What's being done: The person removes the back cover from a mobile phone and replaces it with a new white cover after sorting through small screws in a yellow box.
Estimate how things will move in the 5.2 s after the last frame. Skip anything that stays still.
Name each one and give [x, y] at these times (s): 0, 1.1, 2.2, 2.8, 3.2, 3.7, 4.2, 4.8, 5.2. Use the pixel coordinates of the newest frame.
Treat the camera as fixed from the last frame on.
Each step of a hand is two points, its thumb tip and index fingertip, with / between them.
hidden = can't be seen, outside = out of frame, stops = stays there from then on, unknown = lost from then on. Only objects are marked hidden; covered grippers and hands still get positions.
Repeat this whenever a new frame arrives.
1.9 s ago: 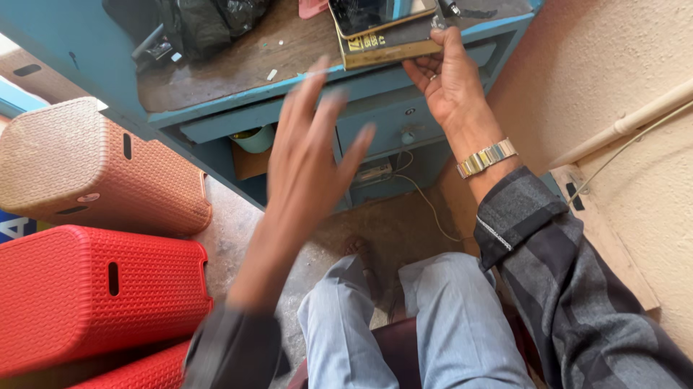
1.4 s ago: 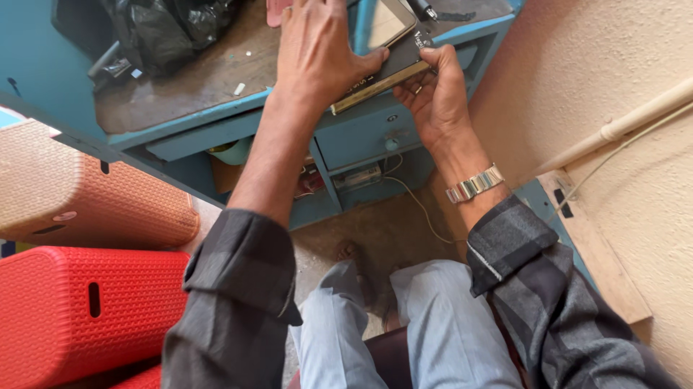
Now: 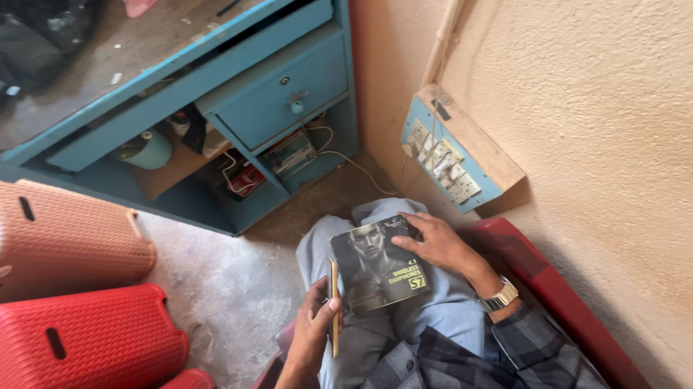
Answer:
black and yellow earphones box of screws: [379, 264] [379, 268] [379, 268] [379, 268] [379, 268] [379, 268] [372, 269] [374, 269] [365, 276]
mobile phone: [332, 306] [357, 279] [357, 256] [385, 264] [377, 255] [358, 271] [323, 273] [341, 270] [357, 271]
phone back cover, white inside: [336, 308] [365, 283] [369, 256] [399, 246] [379, 237] [362, 270] [327, 273] [342, 270] [363, 270]
left hand: [338, 303]/[335, 281] [368, 276]/[350, 254] [374, 261]/[341, 235] [391, 298]/[364, 232] [379, 291]/[307, 234] [365, 288]/[330, 245] [336, 293]/[311, 235] [354, 291]/[317, 238] [369, 294]/[324, 243]
right hand: [396, 242]/[398, 215] [423, 185]/[427, 178] [393, 302]/[380, 276] [429, 264]/[412, 238] [422, 265]/[407, 254] [388, 325]/[382, 292] [402, 267]/[390, 241] [393, 286]/[375, 257] [389, 316]/[376, 281]

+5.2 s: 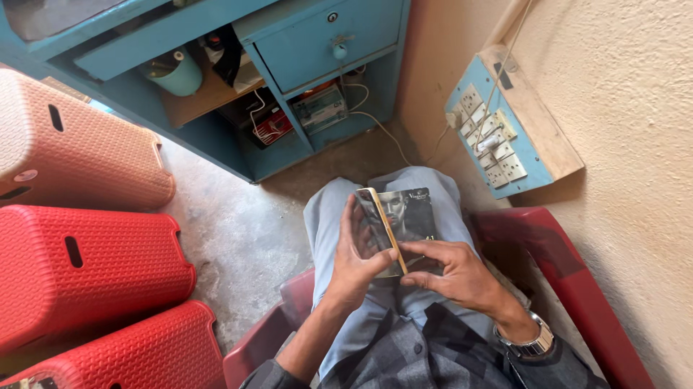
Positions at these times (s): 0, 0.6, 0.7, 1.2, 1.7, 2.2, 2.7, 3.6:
mobile phone: [381, 230] [381, 232] [381, 232] [379, 231] [376, 231] [370, 229] [392, 240] [283, 98]
phone back cover, white inside: [388, 230] [387, 232] [390, 232] [386, 232] [389, 229] [385, 228] [399, 219] [439, 237]
left hand: [392, 254]/[351, 196] [396, 254]/[360, 197] [395, 255]/[360, 197] [393, 252]/[356, 196] [397, 250]/[348, 196] [394, 261]/[345, 196] [403, 276]/[365, 203] [278, 85]/[274, 75]
right hand: [407, 280]/[399, 244] [407, 287]/[401, 252] [407, 286]/[402, 249] [405, 283]/[400, 247] [407, 274]/[401, 242] [402, 280]/[396, 234] [420, 229]/[406, 213] [462, 204]/[450, 192]

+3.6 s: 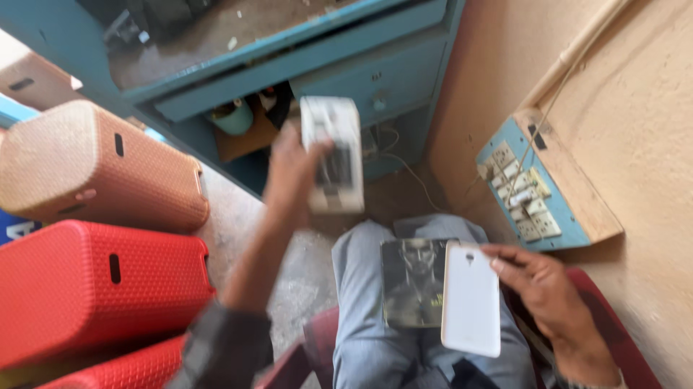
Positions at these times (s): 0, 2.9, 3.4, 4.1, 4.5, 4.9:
mobile phone: [332, 155] outside stops
phone back cover, white inside: [471, 299] [432, 283] stops
black plastic bag: hidden outside [356, 165] [370, 191] [387, 200] [370, 192]
curved white plastic strip: hidden outside [356, 157] [331, 161] [415, 214] [390, 192]
left hand: [329, 142]/[325, 132] outside [322, 142]/[321, 134] [306, 165]/[307, 149] [409, 175]/[412, 165] [387, 181]/[390, 175]
right hand: [494, 264]/[482, 250] [454, 270]/[455, 235] [418, 120]/[450, 110] [395, 135]/[387, 142] [378, 138]/[370, 159] [411, 118]/[401, 134]

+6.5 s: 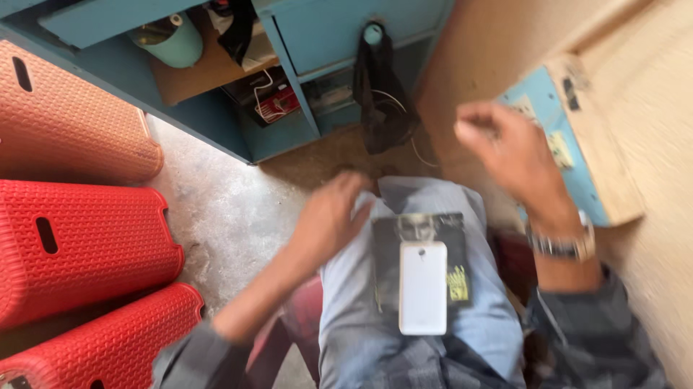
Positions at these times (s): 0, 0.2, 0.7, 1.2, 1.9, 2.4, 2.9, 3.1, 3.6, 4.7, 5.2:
black and yellow earphones box of screws: [420, 261] [420, 261] [420, 261] [425, 301] [424, 309] [424, 306] [427, 316] [434, 315] [446, 334] stops
phone back cover, white inside: [422, 287] [422, 287] [455, 326] [475, 322] [508, 327] [490, 343] [374, 352] [373, 345] [374, 349] [357, 335] [352, 336]
small clear plastic packet: hidden hidden hidden hidden [424, 346] [424, 346] [424, 346] [424, 346] [424, 346] [424, 346] [457, 329]
left hand: [370, 206]/[366, 187] [402, 293]/[392, 267] [415, 303]/[409, 279] [426, 264]/[414, 259] [351, 246]/[381, 263] [279, 262]/[277, 248] [369, 335]/[372, 309] [365, 328]/[371, 311] [366, 331]/[372, 312] [352, 320]/[355, 295] [346, 321]/[349, 295]
right hand: [464, 135]/[465, 120] [482, 260]/[481, 245] [470, 321]/[478, 323] [490, 325]/[485, 330] [514, 326]/[508, 329] [502, 335]/[500, 338] [450, 330]/[466, 312] [471, 327]/[476, 300] [483, 330]/[493, 302] [469, 335]/[465, 317] [463, 331]/[462, 318]

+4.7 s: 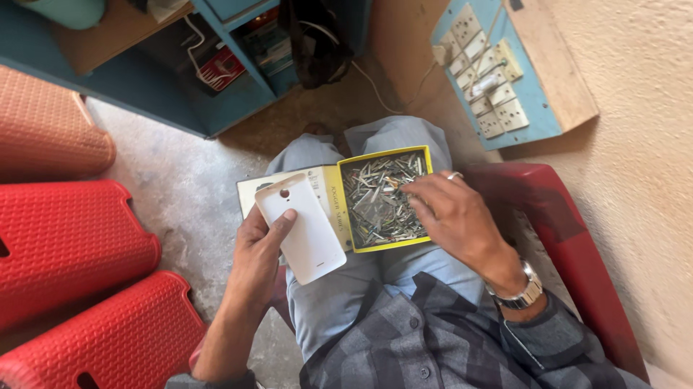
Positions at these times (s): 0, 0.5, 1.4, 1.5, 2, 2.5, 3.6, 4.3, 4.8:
small clear plastic packet: [375, 209] [392, 193] [400, 173] stops
right hand: [412, 203]/[405, 186] [408, 204]/[405, 192] [399, 218]/[392, 201] [401, 219]/[391, 204] [410, 211]/[406, 200] [403, 213]/[400, 203] [396, 224]/[390, 214] [398, 215]/[398, 207] [405, 215]/[397, 205]

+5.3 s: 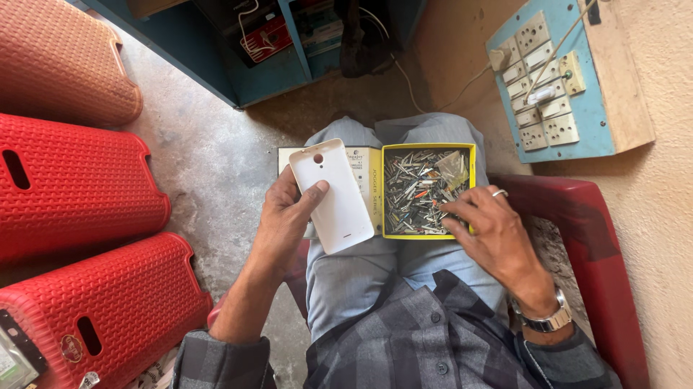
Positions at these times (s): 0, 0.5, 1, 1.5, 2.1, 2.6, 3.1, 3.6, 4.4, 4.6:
right hand: [446, 221]/[445, 204] [448, 221]/[451, 210] [432, 220]/[438, 205] [424, 219]/[432, 205] [410, 221]/[405, 198] [403, 213]/[404, 200] [407, 210]/[406, 193] [411, 202]/[407, 190] [407, 200]/[401, 179] [418, 204]/[417, 195]

